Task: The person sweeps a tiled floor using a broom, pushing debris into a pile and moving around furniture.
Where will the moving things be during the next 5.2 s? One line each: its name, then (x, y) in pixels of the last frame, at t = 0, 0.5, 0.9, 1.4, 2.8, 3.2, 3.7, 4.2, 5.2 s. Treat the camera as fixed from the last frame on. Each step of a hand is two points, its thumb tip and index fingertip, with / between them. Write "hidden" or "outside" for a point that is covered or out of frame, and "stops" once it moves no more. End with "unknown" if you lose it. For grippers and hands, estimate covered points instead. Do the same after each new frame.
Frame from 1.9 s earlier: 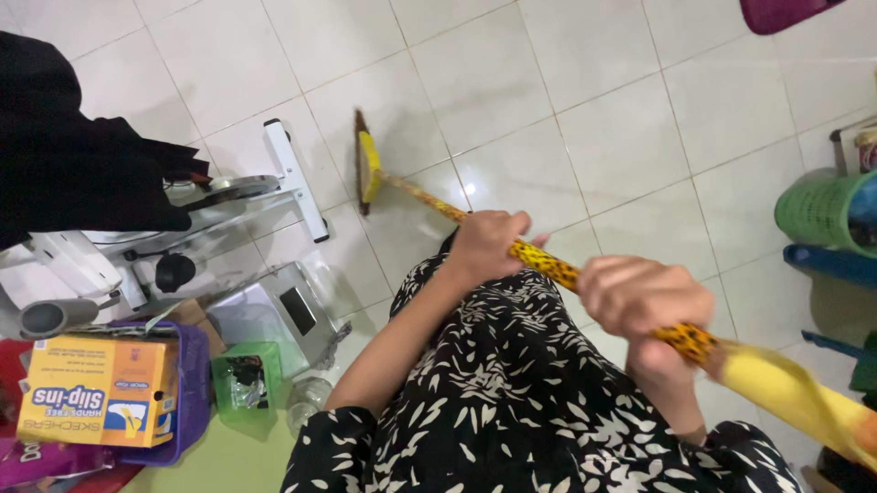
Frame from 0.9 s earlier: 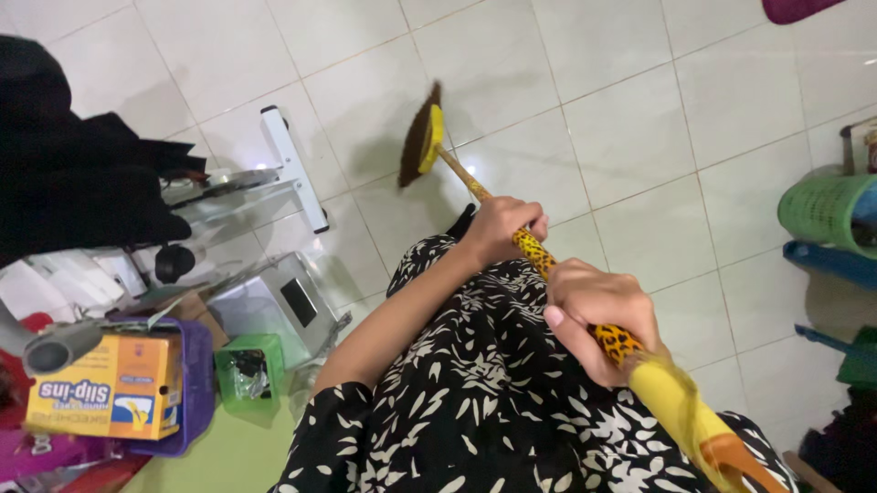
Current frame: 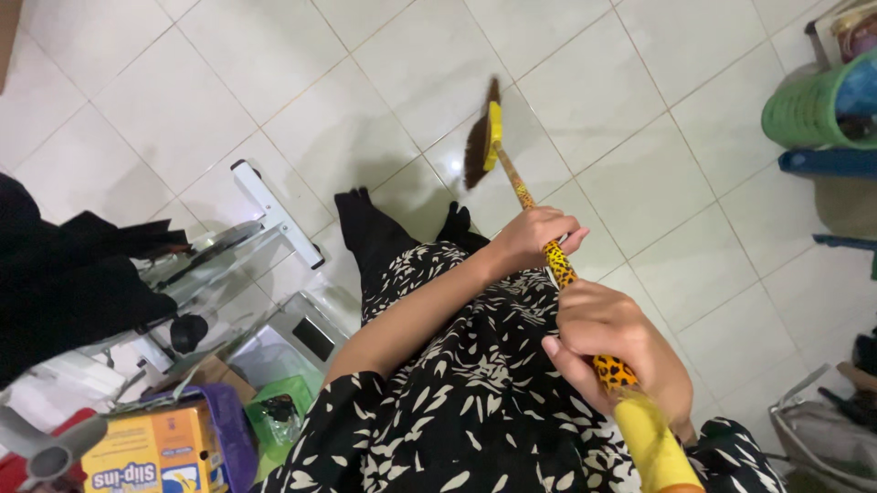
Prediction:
yellow broom with leopard-print handle: (556, 257) (576, 245) (469, 167) (388, 150) (397, 132) (341, 104) (407, 90) (546, 91) (698, 125)
left hand: (584, 235)/(568, 239) (599, 226)/(577, 228) (474, 159)/(477, 156) (413, 147)/(403, 153) (456, 140)/(435, 144) (383, 104)/(365, 110) (442, 94)/(424, 101) (567, 105)/(545, 107) (691, 137)/(665, 136)
right hand: (545, 340)/(593, 354) (682, 377)/(673, 368) (542, 170)/(543, 203) (394, 151)/(415, 174) (358, 130)/(403, 186) (341, 97)/(368, 148) (397, 86)/(420, 125) (554, 81)/(566, 124) (834, 138)/(792, 183)

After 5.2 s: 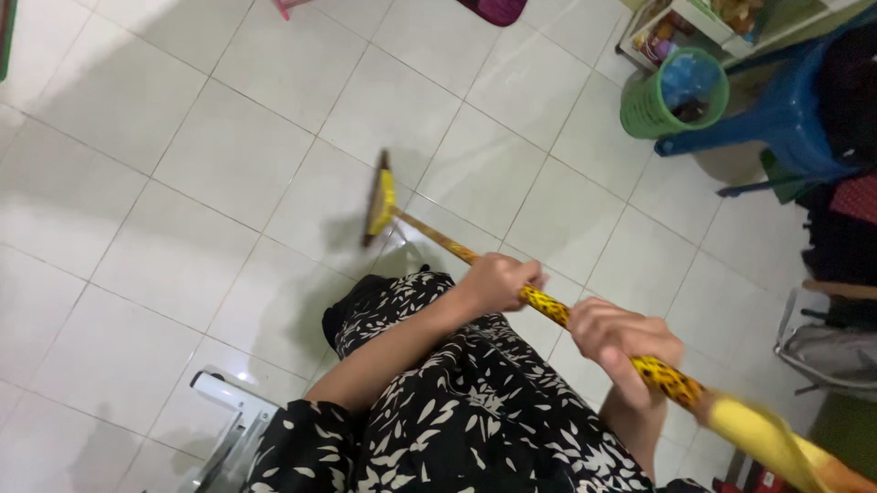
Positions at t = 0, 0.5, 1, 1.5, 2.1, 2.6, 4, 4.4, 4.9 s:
yellow broom with leopard-print handle: (534, 299) (454, 263) (476, 264) (542, 282) (541, 276) (536, 202) (443, 91) (434, 110) (473, 124)
left hand: (543, 274)/(525, 279) (453, 249)/(445, 251) (478, 251)/(473, 252) (535, 280)/(537, 279) (555, 294)/(540, 292) (546, 230)/(550, 224) (454, 143)/(462, 142) (443, 168)/(448, 166) (474, 172)/(492, 173)
right hand: (607, 354)/(607, 370) (486, 291)/(492, 306) (502, 292)/(512, 308) (575, 308)/(583, 334) (528, 282)/(550, 313) (574, 206)/(578, 256) (434, 10)/(436, 49) (381, 43)/(398, 76) (445, 71)/(448, 115)

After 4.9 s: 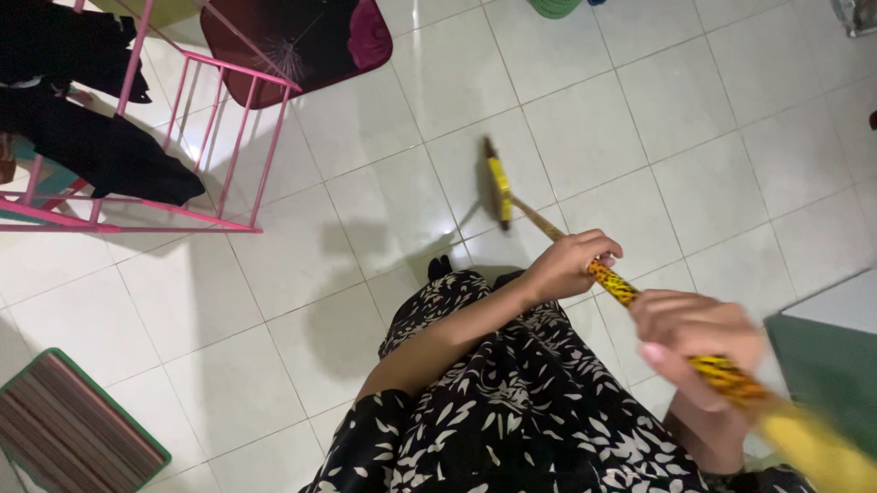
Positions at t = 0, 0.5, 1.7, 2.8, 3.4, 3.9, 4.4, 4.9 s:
yellow broom with leopard-print handle: (606, 277) (525, 269) (539, 243) (495, 277) (537, 266) (549, 257) (549, 254) (464, 216)
left hand: (596, 268)/(615, 260) (531, 261)/(525, 255) (552, 224)/(540, 229) (491, 262)/(481, 265) (546, 256)/(536, 260) (569, 251)/(562, 250) (549, 245)/(554, 232) (450, 225)/(451, 212)
right hand: (643, 345)/(679, 372) (643, 292)/(649, 315) (552, 272)/(591, 298) (555, 302)/(578, 318) (566, 290)/(602, 324) (521, 304)/(563, 317) (636, 299)/(647, 324) (557, 209)/(567, 235)

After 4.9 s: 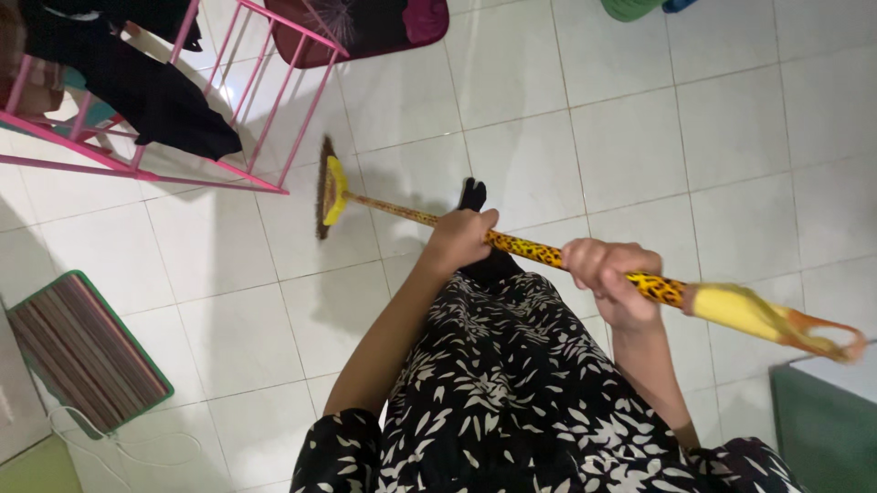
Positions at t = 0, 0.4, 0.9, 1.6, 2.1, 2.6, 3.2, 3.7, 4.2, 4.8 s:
yellow broom with leopard-print handle: (504, 242) (479, 199) (551, 149) (633, 93) (538, 96) (613, 107) (612, 107) (594, 79) (551, 88) (649, 111)
left hand: (484, 240)/(488, 228) (472, 196)/(477, 186) (537, 159)/(558, 132) (596, 124)/(624, 102) (512, 124)/(520, 112) (580, 138)/(600, 124) (586, 135)/(608, 122) (561, 116)/(584, 95) (530, 110)/(545, 100) (626, 149)/(648, 143)
right hand: (610, 274)/(611, 296) (511, 226)/(529, 244) (585, 147)/(610, 179) (785, 76)/(787, 108) (602, 66)/(622, 59) (647, 86)/(684, 111) (652, 96)/(686, 123) (687, 58)/(695, 97) (593, 69)/(614, 101) (657, 82)/(707, 111)

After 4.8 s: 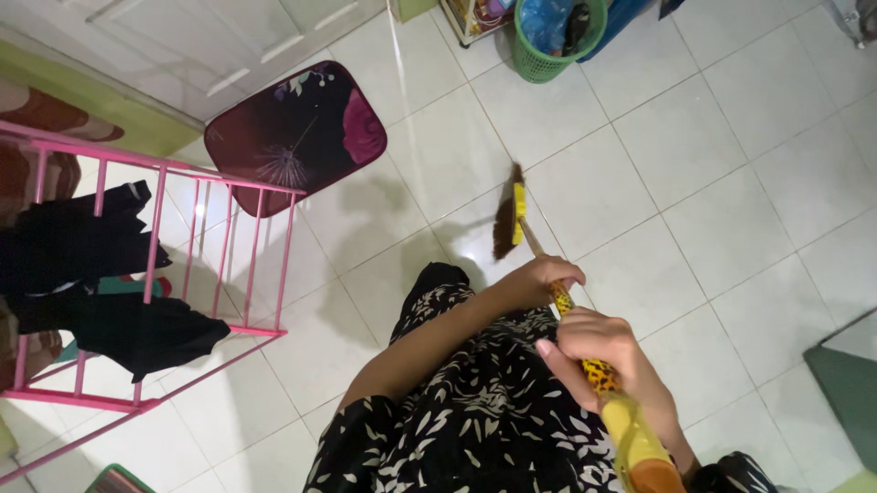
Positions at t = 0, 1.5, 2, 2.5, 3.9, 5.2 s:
yellow broom with leopard-print handle: (560, 296) (527, 224) (551, 259) (529, 258) (496, 245) (470, 151)
left hand: (563, 291)/(580, 284) (516, 235)/(533, 232) (535, 270)/(557, 278) (524, 264)/(554, 267) (496, 264)/(502, 271) (456, 163)/(466, 159)
right hand: (542, 342)/(591, 369) (556, 225)/(578, 266) (524, 259)/(560, 306) (552, 329)/(561, 374) (467, 243)/(477, 275) (484, 174)/(482, 202)

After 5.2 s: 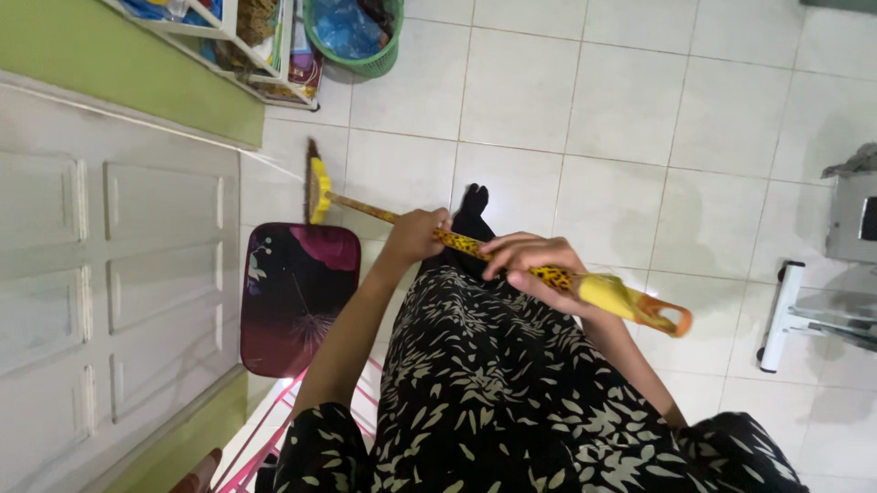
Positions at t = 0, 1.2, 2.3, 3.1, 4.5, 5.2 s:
yellow broom with leopard-print handle: (454, 240) (533, 145) (585, 129) (624, 72) outside outside
left hand: (442, 238)/(446, 227) (522, 161)/(522, 150) (545, 153)/(550, 147) (612, 93)/(607, 95) outside outside
right hand: (505, 279)/(521, 290) (577, 142)/(587, 168) (749, 129)/(696, 133) (698, 44)/(712, 94) outside outside/(472, 3)

